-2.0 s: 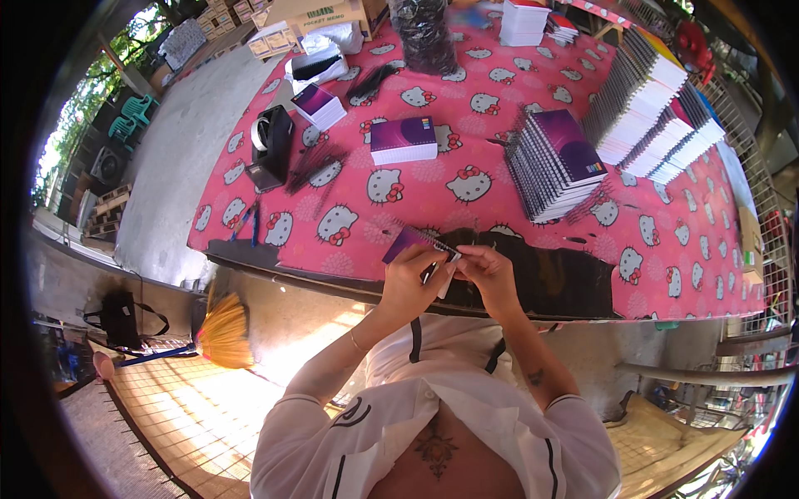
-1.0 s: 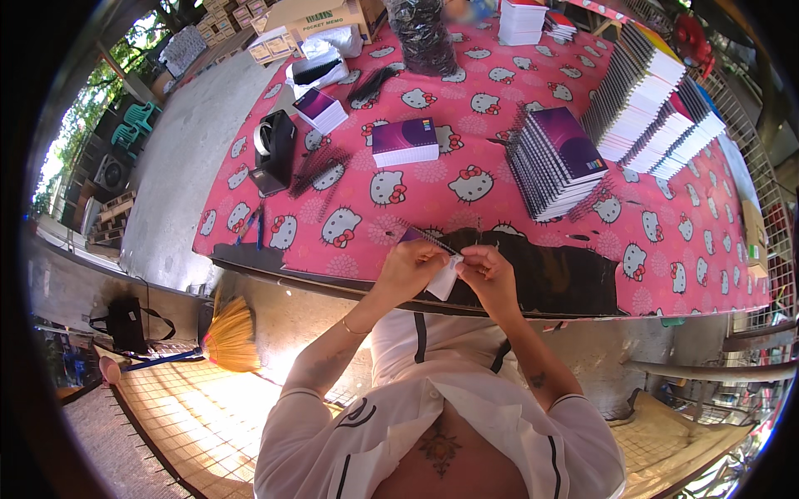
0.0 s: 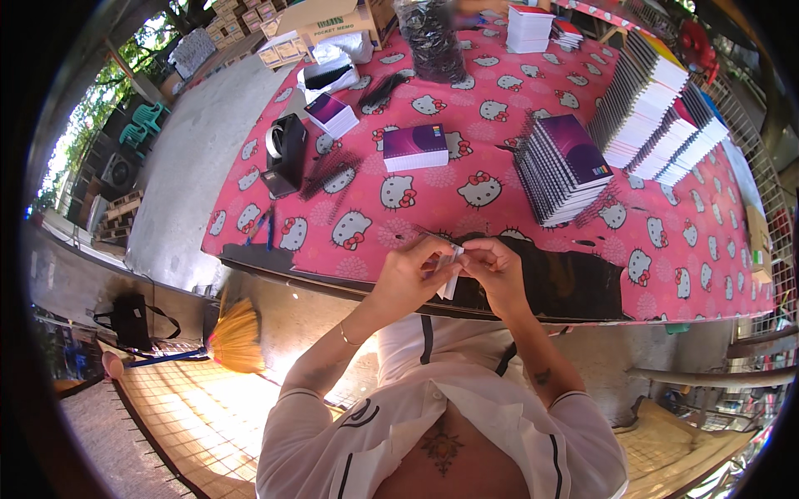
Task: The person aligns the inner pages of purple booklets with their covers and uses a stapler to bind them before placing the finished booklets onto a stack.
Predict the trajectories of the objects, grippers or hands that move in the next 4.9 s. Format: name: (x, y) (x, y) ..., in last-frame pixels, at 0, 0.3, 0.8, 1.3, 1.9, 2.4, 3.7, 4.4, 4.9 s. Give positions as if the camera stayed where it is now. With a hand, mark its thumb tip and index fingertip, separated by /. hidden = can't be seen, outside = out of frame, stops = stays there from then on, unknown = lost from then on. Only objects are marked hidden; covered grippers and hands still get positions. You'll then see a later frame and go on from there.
purple spiral booklet: (442, 267) (439, 268) (440, 264) (441, 251) (455, 250) (457, 252) (457, 250) (511, 172) (615, 133)
left hand: (448, 261)/(450, 253) (433, 255)/(435, 245) (438, 260)/(441, 245) (447, 264)/(455, 249) (466, 250)/(463, 241) (465, 254)/(464, 239) (455, 254)/(452, 244) (487, 176)/(485, 160) (586, 109)/(598, 86)
right hand: (462, 260)/(463, 246) (457, 260)/(459, 245) (451, 263)/(452, 248) (461, 256)/(465, 236) (473, 253)/(475, 240) (470, 256)/(471, 244) (471, 252)/(476, 247) (564, 223)/(585, 198) (631, 164)/(638, 137)

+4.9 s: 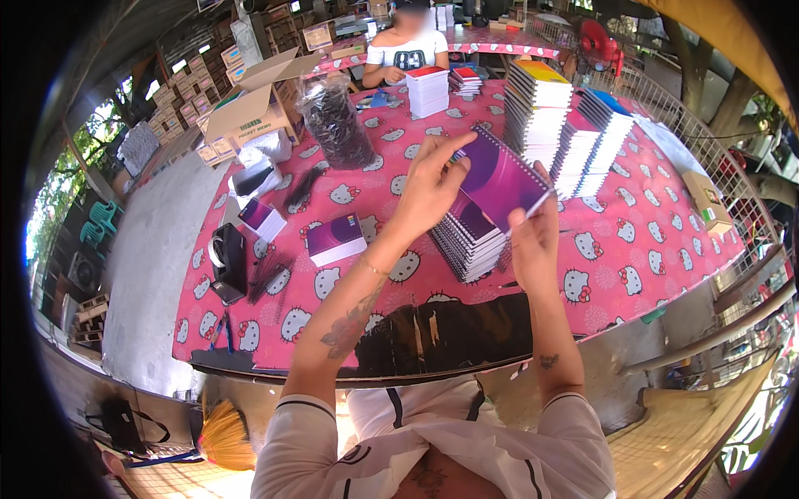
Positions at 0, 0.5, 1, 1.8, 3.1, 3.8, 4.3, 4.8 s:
purple spiral booklet: (499, 178) (472, 197) stops
purple spiral booklet: (335, 235) (335, 235) (334, 232) (333, 232) (374, 295) (376, 295) (376, 298) (375, 308)
black spiral coil: hidden hidden hidden hidden (290, 273) (323, 301) (325, 295) (332, 294)
left hand: (465, 167)/(472, 141) (416, 189)/(417, 177) (334, 250)/(332, 240) (327, 236)/(328, 234) (299, 279)/(296, 276) (334, 299)/(332, 289) (335, 294)/(333, 289) (362, 310)/(335, 279)
right hand: (513, 206)/(520, 175) (461, 242)/(468, 218) (387, 275)/(384, 253) (363, 246)/(359, 223) (385, 295)/(378, 283) (387, 295)/(380, 285) (387, 299)/(378, 289) (383, 304)/(377, 292)

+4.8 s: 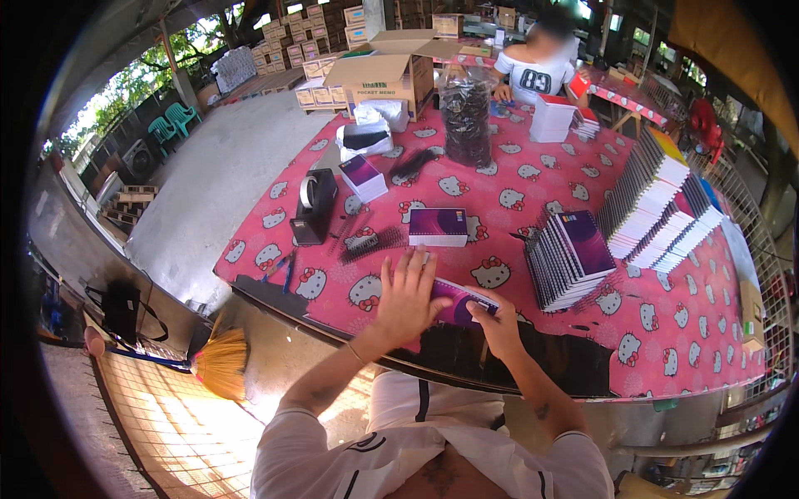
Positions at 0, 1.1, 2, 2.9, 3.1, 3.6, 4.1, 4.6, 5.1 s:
purple spiral booklet: (459, 304) (453, 322) (438, 321) (454, 335) (455, 340) (594, 220) (582, 239) stops
black spiral coil: (424, 277) (438, 312) (434, 313) (447, 324) (452, 330) (571, 231) (565, 242) stops
left hand: (447, 302)/(433, 264) (453, 351)/(439, 309) (462, 359)/(452, 312) (459, 335)/(458, 322) (456, 339)/(455, 325) (564, 247)/(579, 240) (450, 238)/(454, 225) (437, 230)/(438, 224) (434, 226)/(435, 221)
right hand: (468, 304)/(465, 291) (452, 327)/(450, 311) (450, 330)/(447, 314) (476, 339)/(474, 332) (471, 342)/(477, 337) (596, 277)/(619, 249) (610, 304)/(628, 281) (465, 266)/(471, 246) (463, 239)/(463, 222)

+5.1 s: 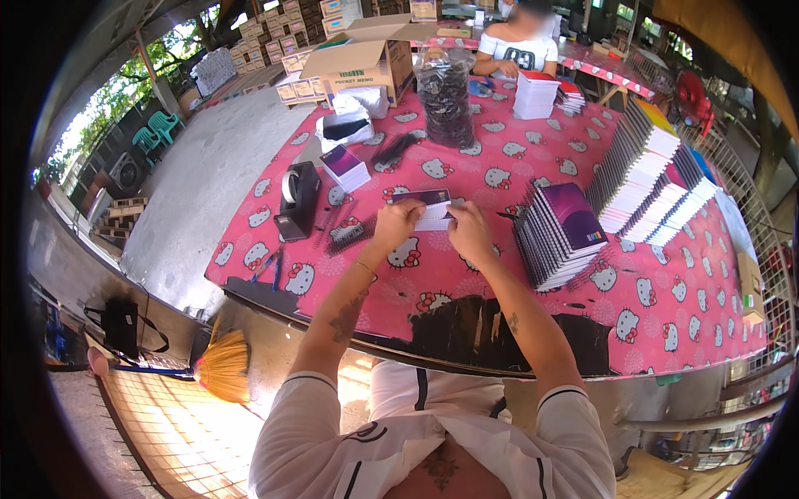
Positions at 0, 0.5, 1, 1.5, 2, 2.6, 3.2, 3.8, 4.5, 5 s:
purple spiral booklet: (424, 202) (456, 276) (446, 285) (449, 285) (453, 284) (452, 283) (451, 286) (452, 293) (452, 309) (450, 318)
black spiral coil: hidden hidden hidden (348, 232) (385, 281) (398, 270) (404, 265) (414, 265) (418, 282) (419, 303)
left hand: (423, 210)/(423, 205) (438, 270)/(441, 255) (328, 214)/(325, 210) (347, 242)/(350, 225) (400, 284)/(399, 269) (404, 276)/(407, 267) (418, 272)/(416, 264) (441, 294)/(423, 254) (436, 298)/(427, 268) (428, 319)/(423, 305)
right hand: (453, 221)/(452, 204) (457, 278)/(464, 259) (457, 287)/(456, 278) (458, 290)/(451, 275) (461, 290)/(456, 277) (460, 289)/(454, 275) (461, 291)/(454, 277) (457, 297)/(452, 279) (459, 312)/(454, 295) (461, 323)/(452, 306)

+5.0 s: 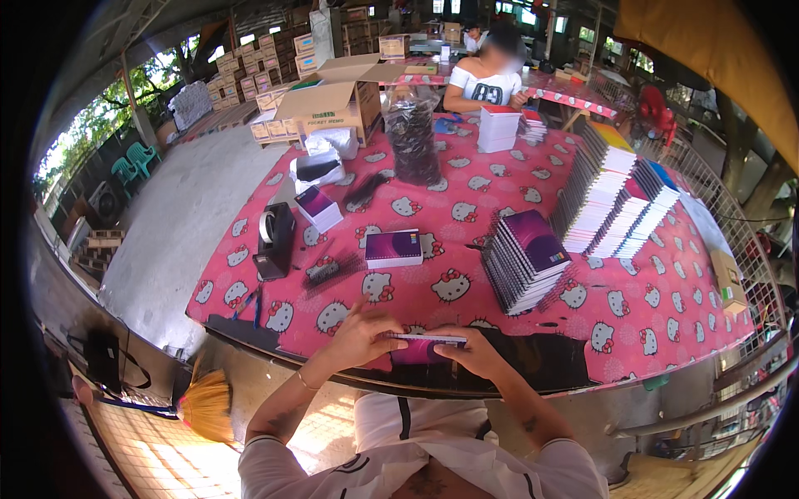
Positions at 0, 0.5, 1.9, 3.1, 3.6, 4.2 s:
purple spiral booklet: (424, 347) (423, 349) (423, 344) (425, 348) (425, 352) (535, 248)
black spiral coil: (393, 334) (396, 333) (407, 337) (413, 340) (414, 338) (556, 234)
left hand: (403, 348)/(397, 336) (407, 343)/(399, 330) (433, 370)/(415, 328) (426, 346)/(427, 334) (424, 348)/(424, 337) (532, 228)/(538, 205)
right hand: (436, 350)/(426, 335) (434, 351)/(426, 335) (421, 351)/(418, 336) (437, 350)/(435, 338) (439, 351)/(444, 345) (548, 253)/(554, 215)

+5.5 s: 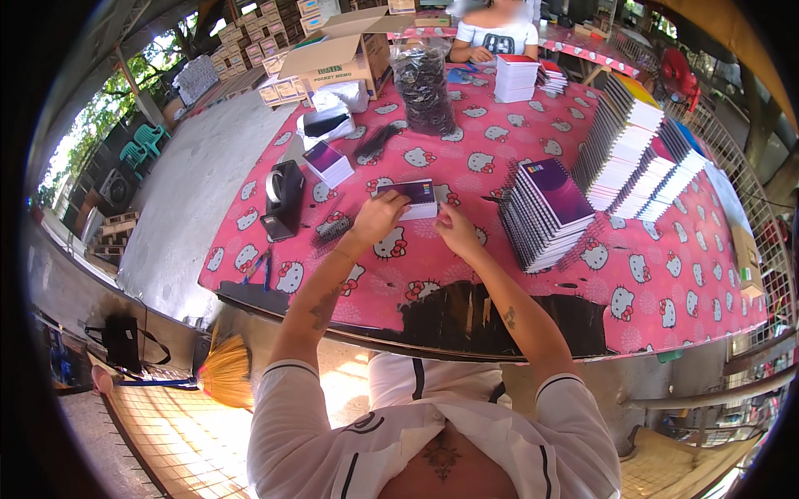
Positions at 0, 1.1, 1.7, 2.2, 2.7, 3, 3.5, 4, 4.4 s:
purple unbound booklet: (408, 195) (451, 253) (450, 253) (449, 253) (449, 257) (454, 262) (451, 270) (441, 268) (442, 268)
purple cover sheet: hidden hidden hidden (450, 240) (395, 169) (406, 197) stops
black spiral coil: hidden hidden hidden hidden hidden hidden (350, 225) (341, 225) (385, 263)
left hand: (407, 206)/(407, 201) (431, 265)/(414, 242) (434, 264)/(415, 244) (429, 265)/(417, 252) (373, 206)/(378, 193) (412, 247)/(412, 214) (370, 241)/(368, 221) (354, 229)/(352, 221) (395, 267)/(396, 256)
right hand: (433, 222)/(439, 203) (464, 263)/(471, 253) (464, 263)/(471, 256) (464, 263)/(470, 255) (460, 265)/(466, 252) (460, 269)/(465, 245) (457, 269)/(456, 261) (448, 272)/(445, 262) (448, 271)/(445, 261)

